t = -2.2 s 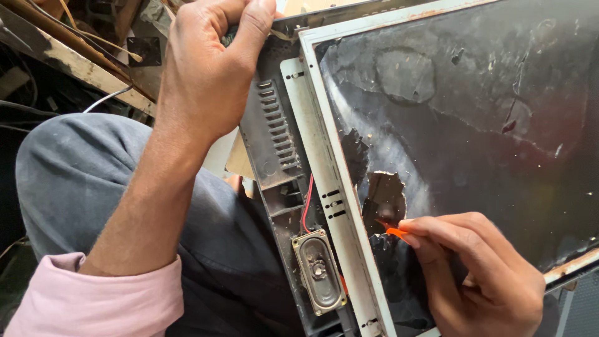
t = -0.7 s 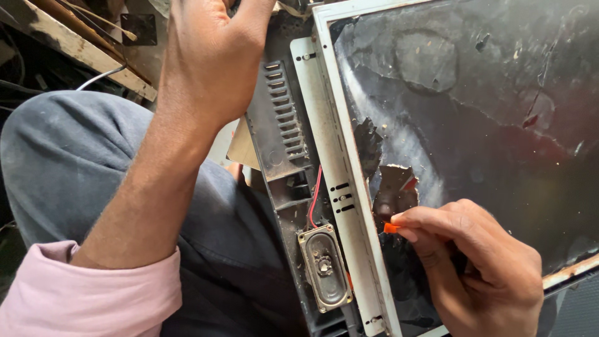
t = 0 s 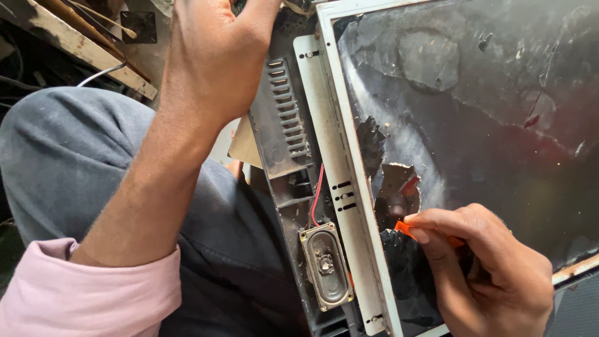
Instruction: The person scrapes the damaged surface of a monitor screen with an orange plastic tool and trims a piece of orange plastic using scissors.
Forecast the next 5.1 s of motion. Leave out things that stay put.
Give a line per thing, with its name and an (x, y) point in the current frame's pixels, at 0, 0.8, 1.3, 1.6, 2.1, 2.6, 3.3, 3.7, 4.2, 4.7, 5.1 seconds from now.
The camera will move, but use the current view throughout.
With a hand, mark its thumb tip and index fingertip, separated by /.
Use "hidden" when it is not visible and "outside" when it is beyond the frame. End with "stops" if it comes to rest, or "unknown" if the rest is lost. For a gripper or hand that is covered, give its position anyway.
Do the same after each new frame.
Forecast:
orange plastic scraper: (405, 228) (409, 231) (390, 231) (422, 227) (397, 228) (420, 233) (389, 234) (406, 232) (409, 243) (515, 242) (514, 245)
opened monitor with damaged screen: (470, 139) (469, 138) (468, 136) (470, 136) (467, 136) (462, 140) (467, 139) (464, 141) (464, 138) (460, 150) (460, 150)
left hand: outside/(261, 4) outside/(253, 11) outside/(246, 18) outside/(246, 18) outside/(246, 23) outside/(247, 19) outside/(237, 26) outside/(246, 33) (256, 10)/(247, 21) (412, 282)/(402, 256) (401, 294)/(394, 270)
right hand: (418, 230)/(423, 217) (420, 233)/(424, 218) (405, 230)/(405, 217) (438, 222)/(444, 214) (413, 229)/(412, 217) (438, 227)/(439, 217) (399, 238)/(401, 224) (417, 234)/(421, 223) (430, 239)/(429, 231) (546, 242)/(540, 244) (541, 242)/(538, 243)

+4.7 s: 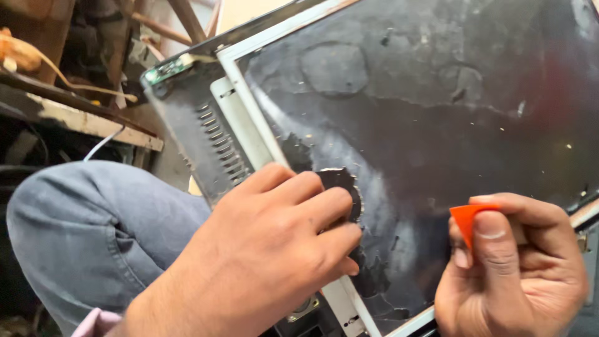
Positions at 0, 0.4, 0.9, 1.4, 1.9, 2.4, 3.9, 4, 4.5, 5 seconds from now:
orange plastic scraper: (466, 219) (467, 223) (410, 223) (365, 225) (368, 224) (357, 225) (357, 220) (352, 221) (355, 223) (422, 202)
opened monitor with damaged screen: (412, 143) (412, 143) (412, 143) (412, 143) (413, 126) (411, 121) (414, 124) (415, 124) (413, 127) (402, 127)
left hand: (350, 275)/(333, 252) (333, 288)/(323, 266) (58, 56)/(75, 54) (136, 53)/(133, 68) (157, 72)/(146, 86) (164, 66)/(152, 94) (173, 71)/(165, 102) (178, 68)/(167, 102) (173, 73)/(163, 94) (231, 133)/(213, 117)
right hand: (493, 214)/(491, 217) (490, 215)/(491, 216) (426, 213)/(436, 207) (377, 223)/(381, 215) (385, 217)/(390, 213) (371, 224)/(377, 217) (372, 225)/(374, 213) (366, 224)/(369, 210) (369, 226)/(371, 216) (426, 197)/(441, 196)

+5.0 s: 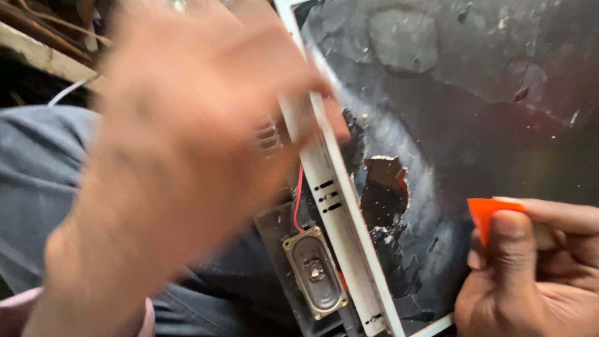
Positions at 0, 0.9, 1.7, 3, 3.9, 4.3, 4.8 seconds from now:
orange plastic scraper: (484, 212) (519, 221) (427, 215) (381, 216) (381, 218) (387, 217) (376, 215)
left hand: (297, 113)/(276, 88) (379, 258)/(366, 237) (115, 31)/(81, 59) (145, 48)/(141, 63) (167, 72)/(150, 69) (258, 88)/(241, 96) (255, 98)/(238, 96)
right hand: (493, 207)/(507, 207) (551, 218)/(549, 229) (445, 220)/(456, 212) (401, 222)/(407, 208) (396, 228)/(402, 210) (396, 225)/(403, 208) (391, 227)/(396, 209)

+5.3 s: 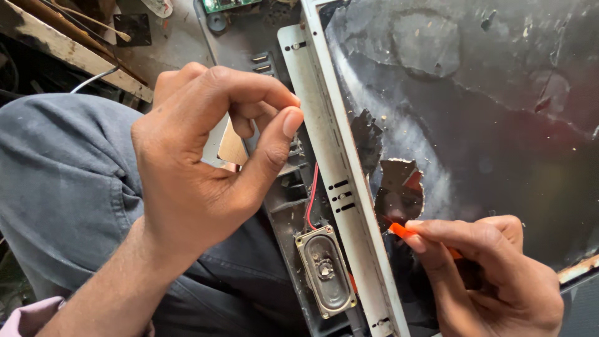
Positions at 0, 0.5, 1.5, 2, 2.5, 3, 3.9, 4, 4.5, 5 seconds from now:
orange plastic scraper: (401, 230) (405, 229) (398, 232) (403, 229) (387, 231) (397, 232) (385, 230) (417, 233) (394, 232) (401, 237)
left hand: (297, 112)/(283, 110) (294, 114)/(282, 110) (304, 123)/(292, 119) (304, 124)/(296, 119) (305, 126)/(294, 119) (305, 130)/(294, 123) (303, 132)/(293, 122) (300, 130)/(290, 121) (302, 138)/(295, 130) (301, 139)/(290, 133)
right hand: (414, 240)/(422, 225) (423, 238)/(430, 224) (408, 242)/(419, 225) (418, 240)/(427, 223) (406, 242)/(411, 226) (411, 243)/(417, 227) (401, 239)/(411, 227) (434, 232)/(444, 223) (403, 241)/(415, 227) (419, 244)/(426, 234)

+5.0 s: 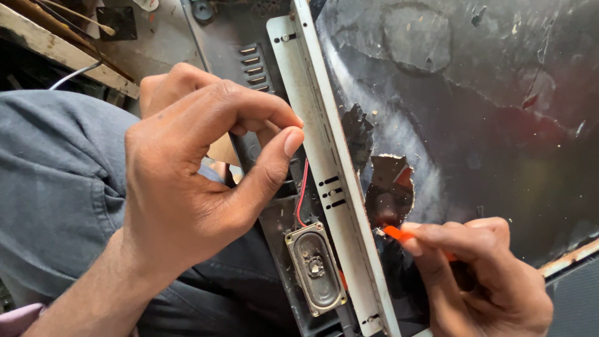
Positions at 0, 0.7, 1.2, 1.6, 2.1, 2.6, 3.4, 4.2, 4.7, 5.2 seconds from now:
orange plastic scraper: (396, 234) (397, 232) (383, 231) (389, 235) (393, 229) (381, 229) (377, 228) (368, 234) (451, 228) (477, 231)
left hand: (297, 134)/(286, 128) (296, 134)/(285, 128) (306, 139)/(297, 134) (296, 136)/(284, 130) (296, 134)/(280, 130) (310, 147)/(294, 144) (306, 157)/(290, 154) (304, 163)/(289, 153) (357, 225)/(350, 195) (374, 239)/(361, 248)
right hand: (414, 241)/(421, 230) (413, 238)/(423, 226) (394, 240)/(404, 225) (400, 242)/(411, 231) (408, 238)/(418, 225) (388, 238)/(397, 224) (388, 239)/(395, 225) (380, 244)/(385, 229) (470, 220)/(484, 220) (502, 225)/(509, 232)

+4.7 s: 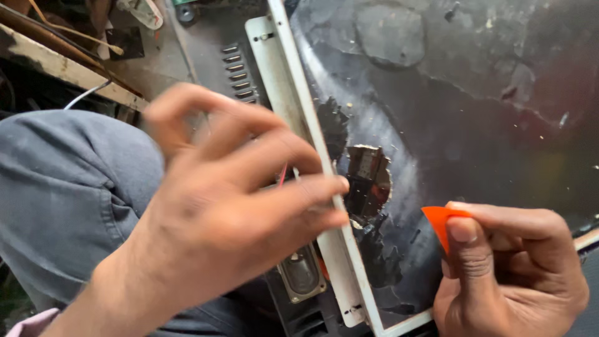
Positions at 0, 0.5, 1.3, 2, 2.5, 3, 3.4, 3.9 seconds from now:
orange plastic scraper: (438, 220) (461, 220) (457, 223) (426, 214) (403, 201) (492, 172) (493, 174) (483, 178)
opened monitor with damaged screen: (442, 124) (442, 124) (442, 124) (466, 126) (452, 114) (465, 113) stops
left hand: (336, 210)/(327, 182) (356, 226)/(342, 234) (144, 1)/(135, 9) outside outside (367, 163)/outside (367, 83)/outside (382, 91)/outside
right hand: (455, 211)/(469, 211) (484, 214)/(493, 221) (484, 221)/(491, 219) (441, 214)/(449, 196) (413, 202)/(419, 182) (510, 170)/(515, 164) (520, 171)/(521, 170) (508, 171)/(512, 165)

